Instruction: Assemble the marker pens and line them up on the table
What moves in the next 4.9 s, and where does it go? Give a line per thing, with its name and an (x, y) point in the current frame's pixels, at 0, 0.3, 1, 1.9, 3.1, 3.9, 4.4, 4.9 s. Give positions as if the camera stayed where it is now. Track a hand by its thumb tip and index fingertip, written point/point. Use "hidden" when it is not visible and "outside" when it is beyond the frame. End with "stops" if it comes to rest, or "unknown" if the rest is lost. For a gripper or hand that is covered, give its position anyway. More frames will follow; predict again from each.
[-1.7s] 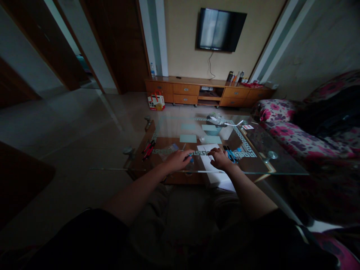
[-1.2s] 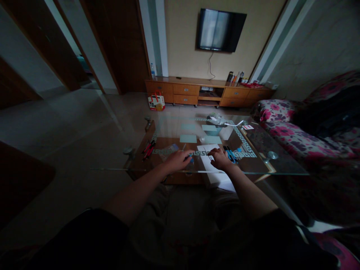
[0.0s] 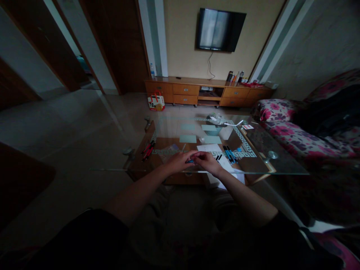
blue pen barrel: (191, 159) (191, 157) (193, 152) (192, 151) (201, 152) (201, 153) (203, 157) (203, 157)
left hand: (194, 166)/(198, 153) (193, 159)/(194, 148) (192, 151)/(190, 142) (196, 156)/(195, 152) (202, 156)/(202, 149) unknown
right hand: (193, 158)/(192, 160) (198, 154)/(198, 154) (199, 155)/(199, 152) (204, 149)/(206, 147) (207, 158)/(205, 157) (207, 155)/(205, 155) (214, 153)/(211, 152) (210, 158)/(209, 157)

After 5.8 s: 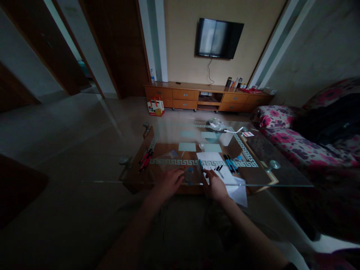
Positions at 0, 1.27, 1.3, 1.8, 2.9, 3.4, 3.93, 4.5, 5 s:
blue pen barrel: (201, 166) (196, 167) (196, 167) (191, 167) (181, 167) (181, 167) (182, 168) (183, 169) (187, 170)
right hand: (205, 178)/(203, 171) (201, 175)/(201, 175) (201, 175)/(202, 175) (196, 176)/(197, 178) (201, 176)/(200, 167) (200, 178)/(199, 168) (202, 177)/(198, 175) (204, 179)/(197, 173) (201, 175)/(199, 174)

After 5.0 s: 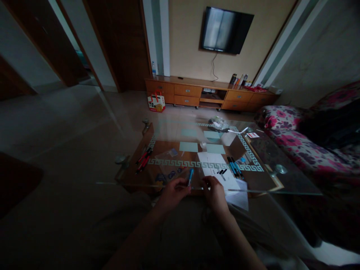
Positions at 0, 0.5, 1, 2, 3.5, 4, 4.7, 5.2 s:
blue pen barrel: (190, 178) (195, 185) (196, 185) (192, 185) (190, 179) stops
left hand: (191, 188)/(189, 185) (194, 195)/(192, 191) (195, 195)/(193, 192) (195, 193)/(194, 192) (193, 188)/(192, 187) stops
right hand: (205, 182)/(202, 180) (207, 178)/(208, 177) (205, 180)/(205, 178) (204, 183)/(199, 177) (209, 185)/(207, 178) (211, 185)/(205, 180) (211, 186)/(209, 185) (211, 184)/(207, 182)

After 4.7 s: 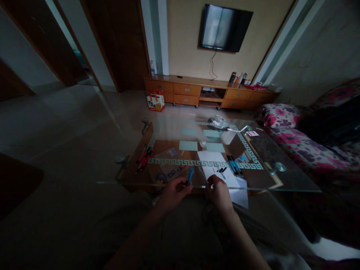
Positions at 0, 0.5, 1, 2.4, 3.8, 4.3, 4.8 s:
blue pen barrel: (190, 178) (190, 178) (191, 177) (197, 188) stops
left hand: (193, 187)/(192, 185) (192, 187)/(192, 185) (192, 187)/(192, 185) (197, 198)/(195, 194) (195, 197)/(196, 197) stops
right hand: (211, 184)/(209, 183) (211, 182)/(207, 180) (212, 180)/(206, 175) (212, 174)/(207, 176) (206, 179)/(206, 182) stops

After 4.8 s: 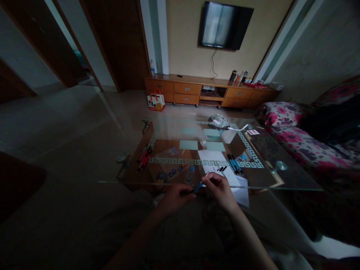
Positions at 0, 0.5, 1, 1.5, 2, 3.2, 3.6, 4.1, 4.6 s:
blue pen barrel: (197, 187) (198, 189) (198, 189) (195, 196) (195, 196) (193, 197) (192, 193) (190, 188) (189, 187)
thin ink refill: (203, 181) (203, 181) (202, 181) (197, 181) (197, 181) (195, 181) (192, 179) (188, 175) (188, 174)
left hand: (195, 197)/(196, 196) (196, 198)/(195, 201) (197, 199)/(195, 200) (198, 213)/(196, 190) (198, 209)/(196, 185) (198, 208)/(197, 180) (198, 203)/(194, 178) (196, 197)/(191, 175) (196, 197)/(191, 175)
right hand: (204, 179)/(206, 183) (204, 179)/(205, 183) (203, 180)/(203, 184) (196, 186)/(196, 188) (196, 186)/(197, 189) (194, 188)/(194, 189) (197, 186)/(196, 185) (211, 179)/(208, 175) (210, 181)/(208, 175)

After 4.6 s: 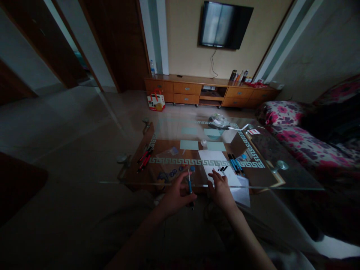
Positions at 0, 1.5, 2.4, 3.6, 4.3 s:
blue pen barrel: (190, 187) (191, 187) (191, 187) (194, 199) (194, 199)
thin ink refill: (189, 174) (189, 174) (189, 174) (199, 185) (199, 185)
left hand: (197, 197)/(192, 175) (197, 196)/(192, 175) (197, 197)/(193, 175) (197, 211)/(202, 189) (196, 211)/(201, 188)

